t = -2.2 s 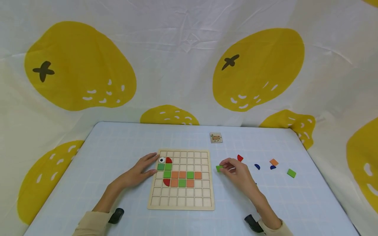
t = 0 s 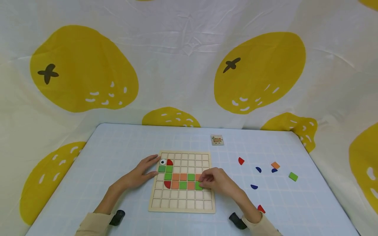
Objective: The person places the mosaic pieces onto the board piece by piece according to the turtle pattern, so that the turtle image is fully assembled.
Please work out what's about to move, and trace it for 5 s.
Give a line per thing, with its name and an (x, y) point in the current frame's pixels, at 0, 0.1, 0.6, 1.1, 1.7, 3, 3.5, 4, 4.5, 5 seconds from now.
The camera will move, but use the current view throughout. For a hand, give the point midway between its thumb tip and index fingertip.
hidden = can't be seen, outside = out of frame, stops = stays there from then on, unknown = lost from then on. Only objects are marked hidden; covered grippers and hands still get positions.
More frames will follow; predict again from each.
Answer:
green square tile: (293, 177) (293, 177) (293, 177) (293, 177) (293, 177) (293, 177) (293, 176) (291, 175) (281, 169) (264, 164)
right hand: (199, 187) (199, 186) (199, 186) (212, 177) (236, 169) (284, 167) (295, 174) (292, 175) (281, 169) (266, 164)

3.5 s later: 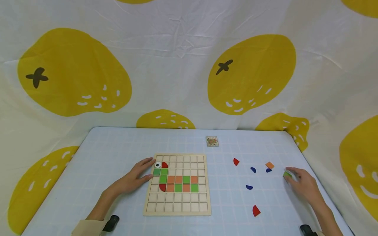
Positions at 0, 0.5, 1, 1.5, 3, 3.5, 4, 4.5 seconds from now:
green square tile: (287, 176) (285, 175) (274, 168) (258, 164) (211, 161) (197, 163) (183, 168) (179, 172)
right hand: (289, 174) (286, 174) (275, 169) (261, 164) (213, 162) (197, 165) (183, 169) (179, 172)

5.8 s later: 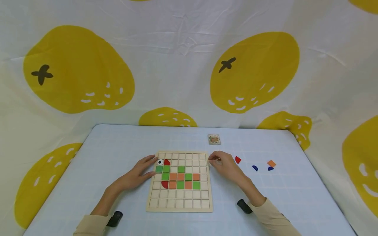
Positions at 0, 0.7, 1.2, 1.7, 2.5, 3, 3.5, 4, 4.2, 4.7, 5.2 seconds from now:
orange square tile: (272, 164) (272, 164) (272, 164) (272, 164) (268, 161) (256, 158) (241, 155) (224, 155) (218, 155) (202, 158) (192, 165)
right hand: (208, 162) (236, 157) (253, 156) (266, 160) (266, 162) (254, 157) (241, 154) (224, 154) (217, 155) (202, 160) (192, 166)

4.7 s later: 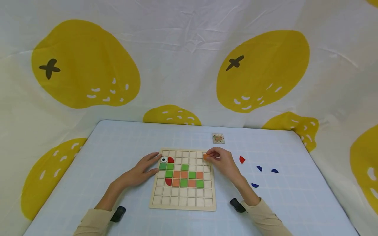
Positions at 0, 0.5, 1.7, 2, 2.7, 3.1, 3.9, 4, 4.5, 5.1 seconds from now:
orange square tile: (206, 157) (196, 163) (193, 168) stops
red quarter-circle tile: (242, 159) (242, 159) (242, 159) (242, 159) (242, 159) (242, 159) (236, 159) (234, 158) (223, 155) (206, 154)
right hand: (206, 158) (196, 164) (195, 166) (204, 163) (230, 159) (239, 161) (234, 160) (233, 159) (221, 157) (203, 156)

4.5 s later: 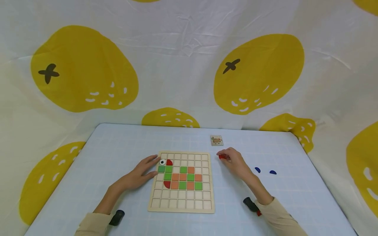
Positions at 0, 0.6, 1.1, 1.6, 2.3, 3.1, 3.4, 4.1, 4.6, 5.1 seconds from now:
red quarter-circle tile: (221, 157) (204, 157) (189, 159) (178, 165) (176, 170) stops
right hand: (220, 159) (201, 158) (187, 159) (177, 165) (175, 169) (196, 166) (206, 167) (232, 176) (247, 193) (254, 211)

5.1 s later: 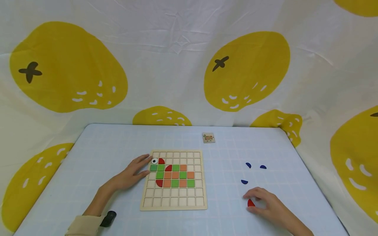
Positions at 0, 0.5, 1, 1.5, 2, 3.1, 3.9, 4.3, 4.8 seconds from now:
red quarter-circle tile: (251, 204) (250, 204) (247, 197) (233, 184) (221, 175) (193, 166) (189, 168) stops
right hand: (245, 205) (247, 208) (241, 202) (229, 189) (218, 179) (191, 169) (188, 168) (192, 167) (210, 169)

